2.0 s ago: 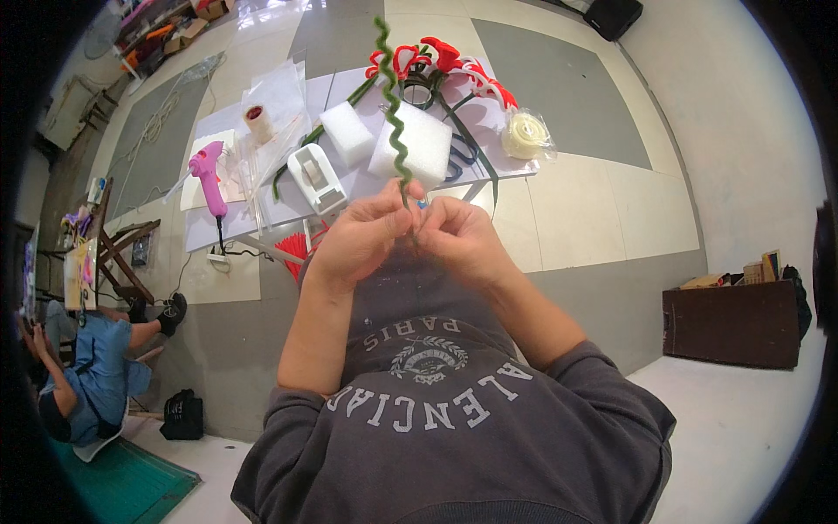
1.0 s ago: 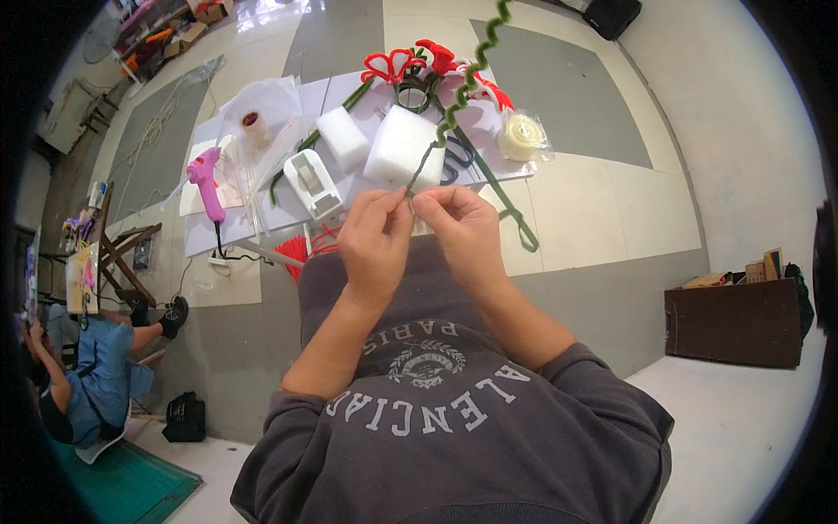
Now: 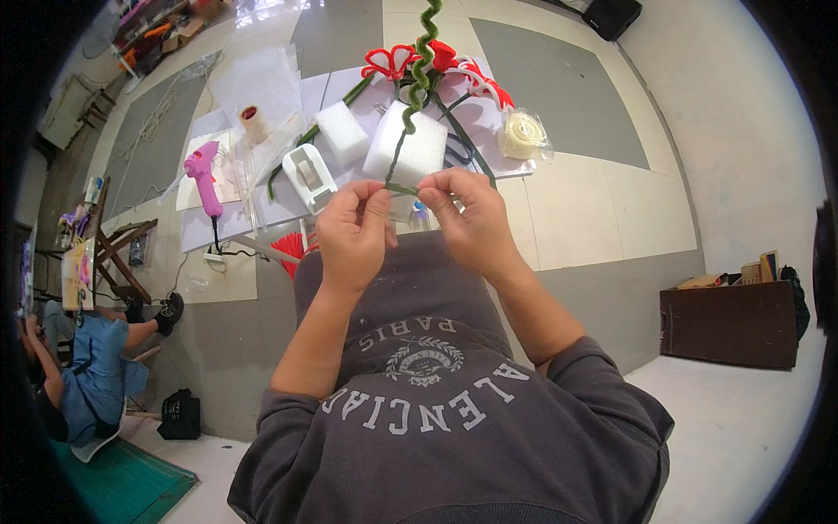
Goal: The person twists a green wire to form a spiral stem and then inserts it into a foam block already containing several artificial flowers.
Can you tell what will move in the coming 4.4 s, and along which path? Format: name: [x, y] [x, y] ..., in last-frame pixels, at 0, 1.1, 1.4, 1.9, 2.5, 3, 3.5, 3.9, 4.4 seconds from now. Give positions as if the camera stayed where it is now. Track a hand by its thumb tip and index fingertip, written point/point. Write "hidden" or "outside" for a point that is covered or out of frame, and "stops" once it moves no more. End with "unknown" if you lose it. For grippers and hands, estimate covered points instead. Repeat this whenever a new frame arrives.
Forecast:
green spiral pipe-cleaner stem: [410, 118] [451, 117] [460, 127] [478, 126] [486, 123] [462, 124] [444, 114] [442, 111] [457, 118]
green floral tape strip: [484, 170] [510, 192] [493, 184] [506, 203] [516, 187] [505, 190] [483, 168] stops
left hand: [384, 193]/[383, 192] [397, 207]/[403, 213] [392, 228]/[406, 234] [406, 203]/[401, 194] [410, 204]/[413, 200] [398, 193]/[394, 187] [387, 191]/[381, 188] stops
right hand: [425, 194]/[426, 183] [420, 202]/[420, 194] [414, 222]/[417, 213] [420, 200]/[430, 195] [428, 199]/[432, 196] [424, 204]/[421, 187] [418, 198]/[418, 190] [418, 199]/[414, 179] [409, 196]/[410, 188]

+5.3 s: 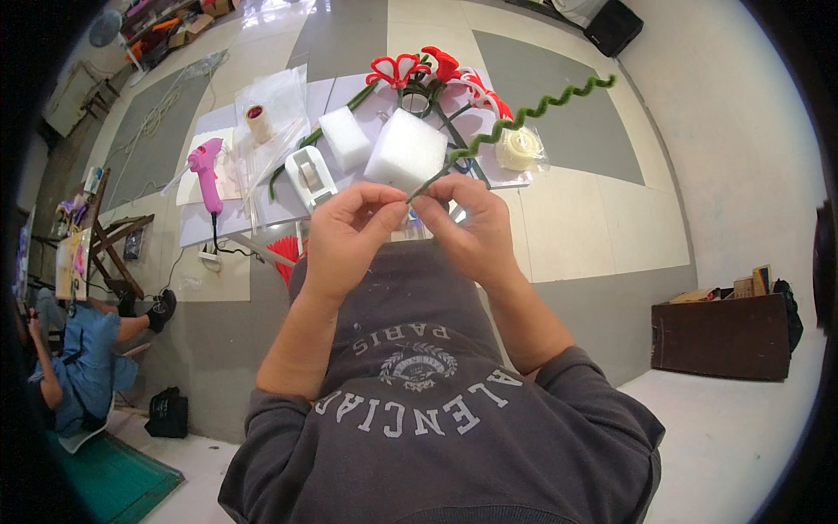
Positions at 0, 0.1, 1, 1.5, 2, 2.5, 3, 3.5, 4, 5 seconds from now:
green spiral pipe-cleaner stem: [487, 138] [488, 138] [448, 116] [458, 118] [473, 125] [496, 136] [473, 132] [499, 146] [469, 133] [472, 134]
green floral tape strip: [478, 172] [478, 172] [478, 175] [472, 169] [473, 169] [474, 169] [475, 170] [463, 152] [470, 163] [472, 164]
left hand: [398, 209]/[400, 199] [398, 207]/[396, 193] [387, 197]/[382, 194] [393, 203]/[387, 201] [405, 211]/[406, 198] [404, 209]/[407, 189] [407, 209]/[407, 204] [409, 208]/[404, 198] [399, 208]/[393, 203] [404, 203]/[403, 200]
right hand: [418, 206]/[425, 200] [419, 203]/[424, 196] [411, 206]/[414, 191] [413, 195]/[411, 183] [420, 203]/[421, 198] [421, 207]/[423, 200] [422, 208]/[419, 195] [424, 203]/[431, 200] [424, 203]/[424, 195] [422, 198]/[423, 191]

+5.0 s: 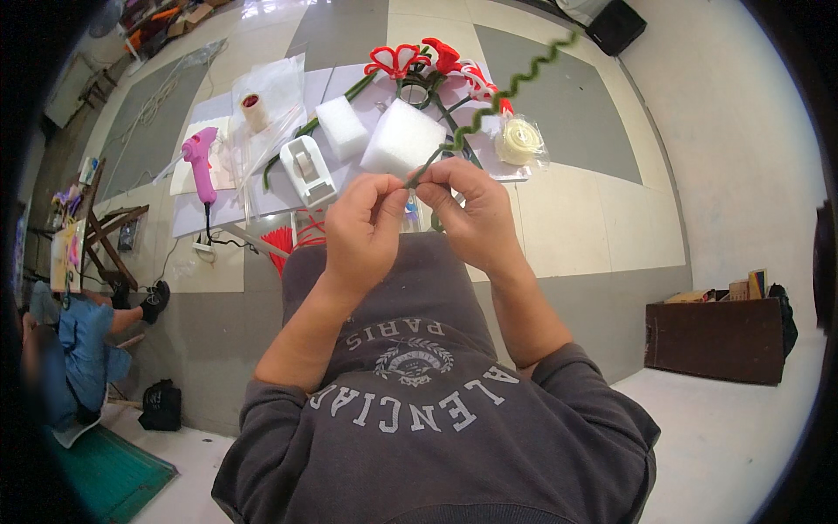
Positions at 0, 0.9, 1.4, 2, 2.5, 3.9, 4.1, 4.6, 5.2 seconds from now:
green spiral pipe-cleaner stem: [473, 126] [467, 121] [459, 124] [483, 128] [460, 124] [469, 127] [507, 127] [488, 132] [466, 134]
green floral tape strip: [471, 156] [469, 152] [470, 152] [474, 159] [473, 157] [474, 159] [459, 137] [475, 160] [474, 160]
left hand: [401, 195]/[399, 191] [399, 198]/[400, 195] [397, 197]/[410, 201] [398, 189]/[393, 180] [395, 193]/[408, 207] [401, 207]/[414, 223] [412, 195]/[411, 190] [401, 194]/[398, 191] [397, 217]/[402, 237]
right hand: [419, 189]/[421, 182] [422, 190]/[420, 181] [422, 196]/[422, 186] [421, 191]/[420, 181] [420, 194]/[418, 186] [423, 206]/[421, 198] [432, 191]/[434, 188] [421, 190]/[422, 179] [421, 207]/[416, 203]

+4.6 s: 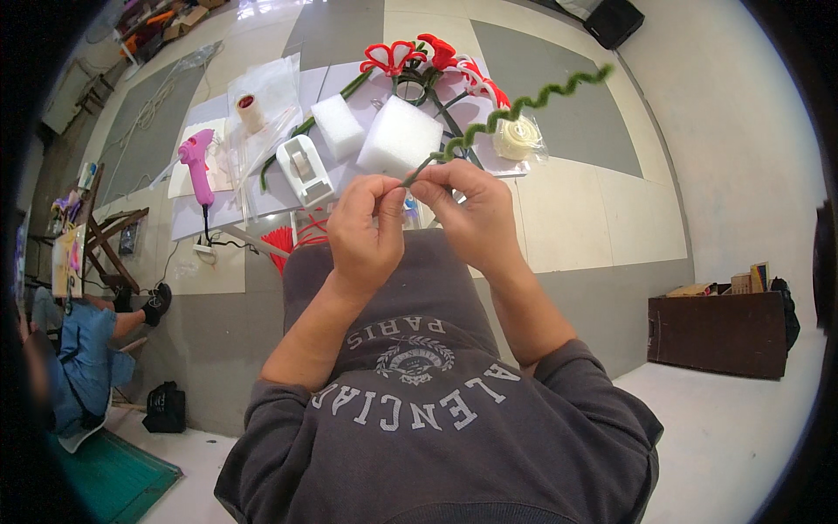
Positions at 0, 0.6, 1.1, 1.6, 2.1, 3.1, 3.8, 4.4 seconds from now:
green spiral pipe-cleaner stem: [484, 127] [462, 130] [500, 130] [511, 141] [463, 128] [465, 124] stops
green floral tape strip: [471, 156] [470, 156] [458, 136] [462, 142] [471, 156] stops
left hand: [398, 191]/[395, 189] [393, 215]/[399, 235] [414, 207]/[419, 202] [411, 198]/[406, 190] [397, 204]/[403, 224] [393, 195]/[389, 190] [399, 197]/[406, 195] [398, 201]/[406, 202]
right hand: [418, 187]/[418, 177] [417, 205]/[412, 201] [433, 195]/[435, 196] [428, 191]/[426, 188] [420, 208]/[417, 200] [416, 194]/[418, 188] stops

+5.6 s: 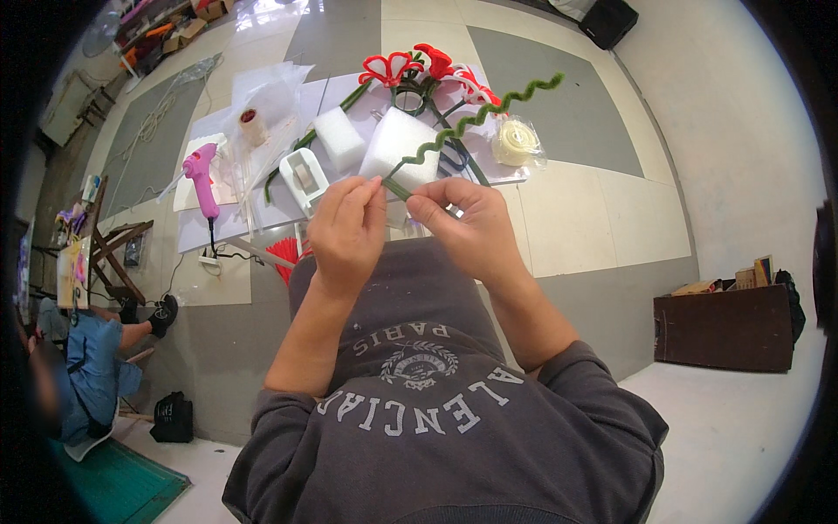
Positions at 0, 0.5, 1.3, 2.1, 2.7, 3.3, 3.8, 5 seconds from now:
green spiral pipe-cleaner stem: [452, 132] [438, 120] [508, 142] [451, 118] [465, 139] [452, 129] [397, 114] [433, 119]
green floral tape strip: [477, 170] [470, 159] [469, 157] [469, 149] [474, 157] [487, 168] [485, 160] [480, 159]
left hand: [378, 188]/[373, 181] [383, 205]/[398, 210] [408, 219]/[412, 215] [393, 200]/[410, 210] [397, 204]/[408, 223] [373, 190]/[367, 184] [373, 200]/[386, 210] [386, 205]/[398, 226]
right hand: [415, 205]/[415, 198] [418, 195]/[417, 189] [432, 222]/[425, 218] [427, 201]/[424, 188] [424, 210]/[423, 206] [412, 207]/[414, 201] [415, 199]/[410, 189] [410, 205]/[407, 198]

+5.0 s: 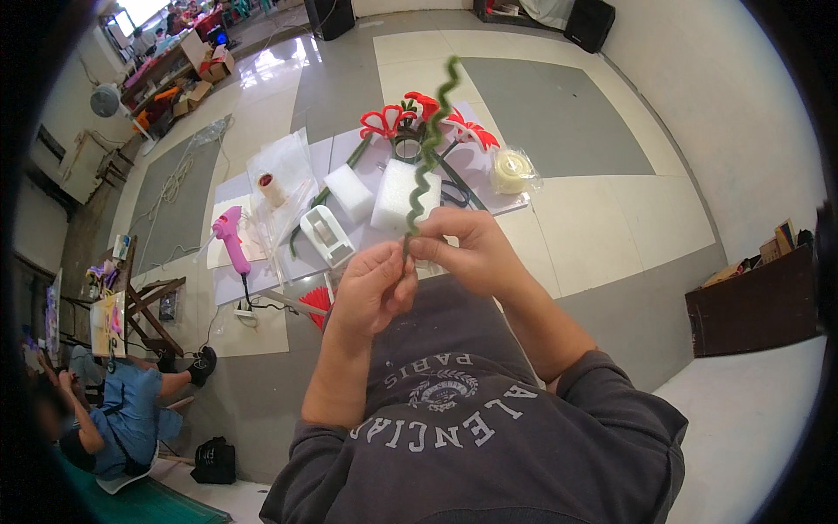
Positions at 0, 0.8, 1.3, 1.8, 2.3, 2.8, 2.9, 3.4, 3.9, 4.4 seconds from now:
green spiral pipe-cleaner stem: [424, 168] [452, 175] [413, 177] [435, 179] [424, 173] [434, 183] [432, 184] [410, 178] [409, 176] [423, 177]
left hand: [395, 250]/[408, 267] [401, 239]/[394, 233] [391, 243]/[387, 238] [393, 247]/[406, 253] [408, 249]/[405, 242] [401, 246]/[397, 238] [400, 246]/[395, 240] [388, 249]/[391, 246] [391, 249]/[409, 257] [404, 247]/[397, 242]
right hand: [415, 247]/[413, 241] [422, 234]/[424, 227] [415, 236]/[415, 232] stops

